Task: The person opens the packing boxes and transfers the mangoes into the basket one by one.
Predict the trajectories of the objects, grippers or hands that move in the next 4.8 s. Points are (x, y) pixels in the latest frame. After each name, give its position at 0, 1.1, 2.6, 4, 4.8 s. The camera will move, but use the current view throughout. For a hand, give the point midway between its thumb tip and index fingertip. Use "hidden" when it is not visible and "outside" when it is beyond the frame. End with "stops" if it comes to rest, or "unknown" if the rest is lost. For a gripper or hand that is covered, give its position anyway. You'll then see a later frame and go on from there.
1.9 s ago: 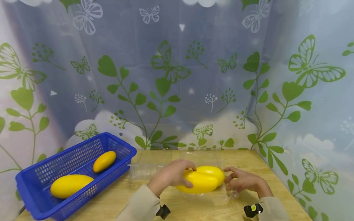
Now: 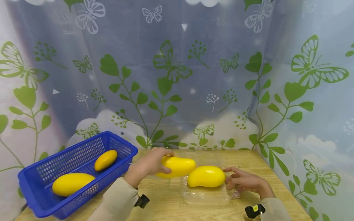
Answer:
slender yellow mango: (175, 167) (163, 155) (135, 146) (118, 146) (108, 147)
left hand: (174, 162) (163, 151) (138, 141) (122, 142) (111, 143)

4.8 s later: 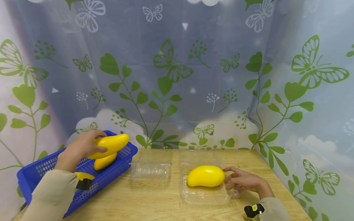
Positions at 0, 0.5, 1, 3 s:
slender yellow mango: (108, 146) (101, 148) (96, 149) (88, 153)
left hand: (111, 142) (105, 143) (100, 144) (92, 148)

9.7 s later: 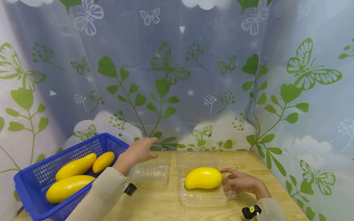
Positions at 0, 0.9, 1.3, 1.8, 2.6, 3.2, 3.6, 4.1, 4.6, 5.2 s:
left hand: (160, 146) (172, 147) (177, 151) (180, 152) (190, 158) (195, 163) (199, 167) (203, 170) (205, 172) (210, 172)

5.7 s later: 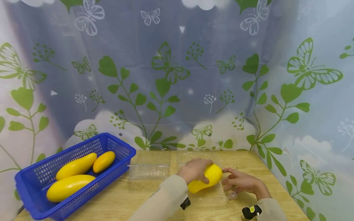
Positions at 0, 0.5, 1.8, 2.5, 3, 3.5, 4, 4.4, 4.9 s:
plump yellow mango: (205, 178) (203, 176) (194, 172) (191, 170) (188, 169) (184, 166) (180, 165) (175, 162) (169, 159)
left hand: (209, 170) (208, 168) (199, 163) (196, 162) (193, 160) (190, 158) (186, 156) (182, 153) (176, 151)

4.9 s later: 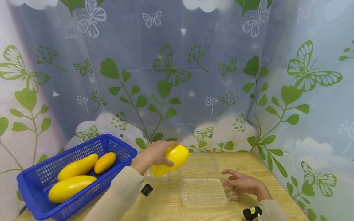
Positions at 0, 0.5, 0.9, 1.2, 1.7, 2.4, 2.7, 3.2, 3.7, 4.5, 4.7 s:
plump yellow mango: (170, 160) (166, 158) (161, 157) (157, 154) (147, 152) (134, 150) (129, 150) (121, 151) (115, 154) (106, 157) (106, 156)
left hand: (177, 152) (172, 151) (167, 148) (163, 146) (153, 143) (143, 141) (138, 141) (131, 143) (125, 145) (118, 149) (117, 149)

